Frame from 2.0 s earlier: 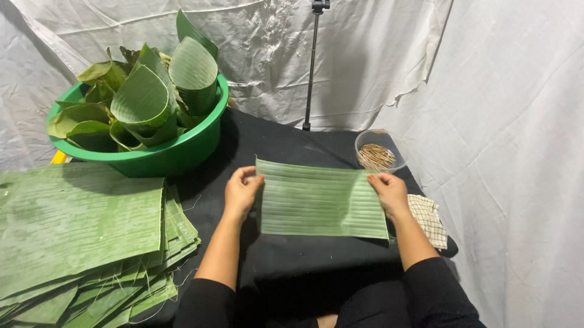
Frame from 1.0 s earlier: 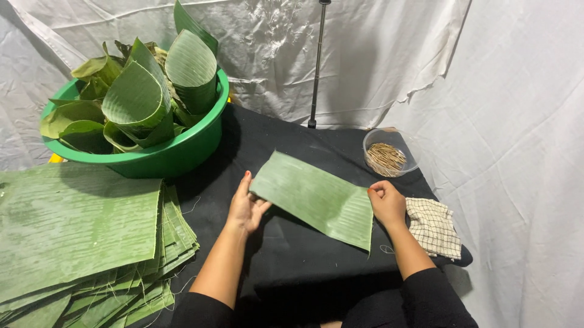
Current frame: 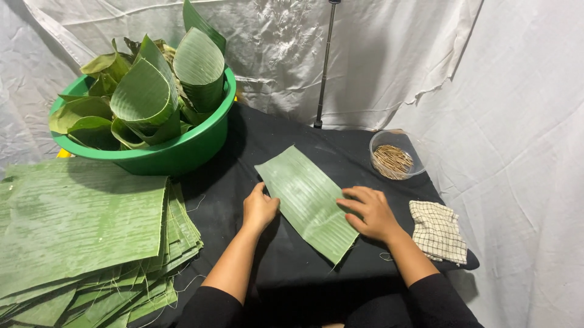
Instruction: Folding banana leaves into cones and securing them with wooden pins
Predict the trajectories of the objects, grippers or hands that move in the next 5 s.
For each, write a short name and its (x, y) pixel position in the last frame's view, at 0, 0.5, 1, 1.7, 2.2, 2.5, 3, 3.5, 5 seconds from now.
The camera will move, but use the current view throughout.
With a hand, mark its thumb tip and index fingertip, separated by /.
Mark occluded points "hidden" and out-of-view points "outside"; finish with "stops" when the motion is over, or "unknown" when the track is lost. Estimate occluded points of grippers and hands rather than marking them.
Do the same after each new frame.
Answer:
banana leaf sheet: (308, 202) (311, 200) (313, 213) (316, 221) (312, 231) (311, 233) (308, 230) (310, 231) (304, 191)
left hand: (277, 204)/(266, 187) (288, 206)/(272, 170) (285, 212)/(279, 180) (280, 216)/(296, 187) (278, 218)/(306, 200) (287, 221)/(303, 201) (283, 212)/(289, 199) (261, 285)/(281, 257) (272, 187)/(271, 171)
right hand: (346, 214)/(339, 202) (341, 220)/(335, 209) (331, 214)/(324, 194) (334, 197)/(324, 180) (346, 185)/(326, 182) (330, 208)/(326, 202) (331, 213)/(326, 200) (332, 206)/(327, 200) (333, 199)/(341, 199)

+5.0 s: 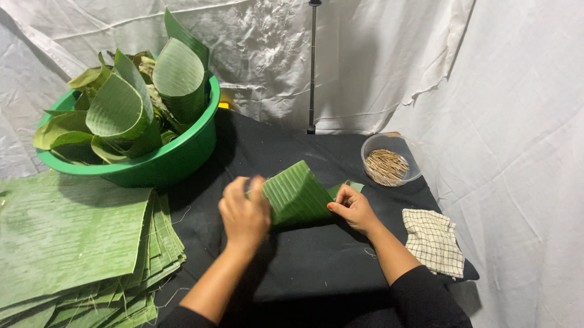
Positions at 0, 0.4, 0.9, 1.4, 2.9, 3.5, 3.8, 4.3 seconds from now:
banana leaf sheet: (297, 199) (310, 209) (307, 212) (301, 206) (307, 195) (303, 197) (292, 184) (333, 163)
left hand: (262, 195)/(259, 179) (302, 240)/(299, 191) (296, 258)/(297, 228) (295, 244)/(291, 219) (294, 219)/(305, 211) (286, 211)/(302, 209) (279, 201)/(291, 194) (329, 179)/(342, 187)
right hand: (328, 205)/(336, 205) (325, 217)/(320, 205) (307, 234)/(297, 222) (303, 199)/(297, 173) (306, 209)/(311, 162) (311, 198)/(324, 158) (318, 196)/(332, 169) (340, 209)/(353, 175)

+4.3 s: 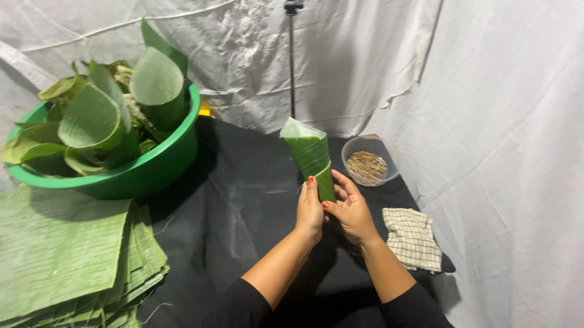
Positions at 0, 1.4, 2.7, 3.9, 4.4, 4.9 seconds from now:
banana leaf sheet: (312, 159) (313, 200) (321, 179) (335, 174) stops
left hand: (309, 176)/(323, 183) (308, 189)/(309, 189) (323, 179)/(321, 183) (340, 174)/(337, 175) stops
right hand: (320, 204)/(332, 171) (341, 198)/(333, 190) (347, 200)/(338, 179) (375, 158)/(376, 162) (382, 170)/(384, 169) (371, 160)/(372, 163)

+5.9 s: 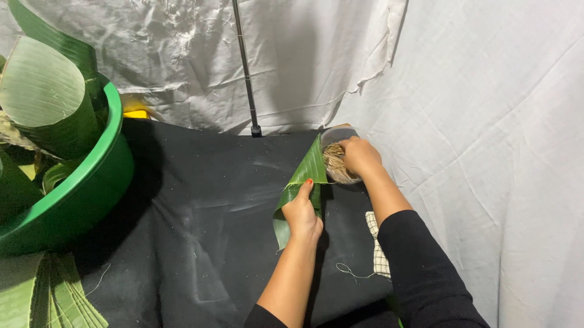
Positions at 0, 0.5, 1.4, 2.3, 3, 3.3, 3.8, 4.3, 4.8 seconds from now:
banana leaf sheet: (304, 180) (302, 181) (304, 180) (305, 179) (302, 179) (301, 178) (300, 179) (297, 176) (293, 176)
thin wooden pin: hidden hidden hidden hidden hidden (350, 148) (350, 155) (317, 171) (310, 172)
left hand: (308, 181)/(304, 181) (306, 181)/(303, 181) (310, 180)/(306, 180) (310, 180)/(304, 179) (305, 180)/(301, 179) (306, 179)/(301, 179) (306, 180)/(299, 179) (301, 180)/(296, 179) (296, 178)/(293, 178)
right hand: (349, 158)/(342, 147) (355, 160)/(351, 158) (349, 155)/(349, 154) (352, 154)/(348, 149) (331, 164)/(325, 152) (351, 158)/(355, 137) (350, 159)/(349, 157) (321, 168)/(320, 168) (318, 170)/(317, 170)

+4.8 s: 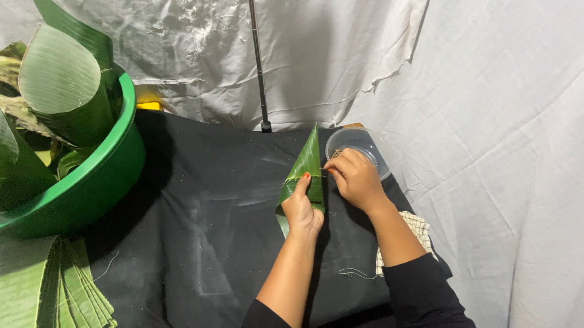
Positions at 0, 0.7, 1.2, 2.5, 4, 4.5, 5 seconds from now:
banana leaf sheet: (303, 173) (301, 174) (305, 173) (310, 170) (336, 180) (302, 136) (279, 136)
left hand: (306, 176)/(303, 175) (306, 175)/(301, 174) (308, 174)/(302, 174) (316, 174)/(311, 173) (307, 169)/(320, 178) (299, 170)/(262, 168) (316, 176)/(303, 165)
right hand: (329, 168)/(328, 168) (320, 170)/(320, 170) (333, 169)/(328, 169) (329, 172)/(329, 168) (356, 159)/(357, 157) (359, 152)/(356, 142) (328, 172)/(326, 162)

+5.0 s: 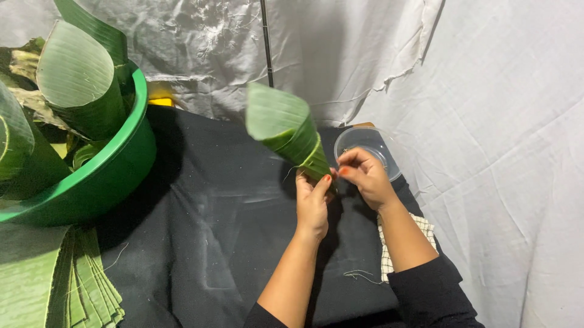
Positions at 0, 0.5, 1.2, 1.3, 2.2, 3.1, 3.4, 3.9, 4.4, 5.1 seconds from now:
banana leaf sheet: (290, 133) (360, 154) (352, 145) (336, 143) outside (22, 138) outside stops
banana leaf sheet: (27, 278) (27, 278) (27, 278) (27, 278) (27, 278) (27, 278) (27, 278) (27, 278) outside (97, 280)
thin wooden pin: hidden (344, 176) (321, 155) (306, 154) hidden hidden hidden hidden hidden hidden
left hand: (327, 174)/(314, 163) (347, 208)/(343, 186) (292, 184)/(296, 177) (277, 182)/(280, 175) (12, 129)/(11, 118) outside/(12, 126) outside outside outside outside
right hand: (339, 171)/(337, 161) (390, 140)/(354, 133) (398, 127)/(359, 124) (384, 125)/(340, 121) outside (66, 145)/(5, 113) (31, 182)/outside (69, 269)/(54, 250) (91, 284)/(102, 245) (192, 290)/(192, 261)

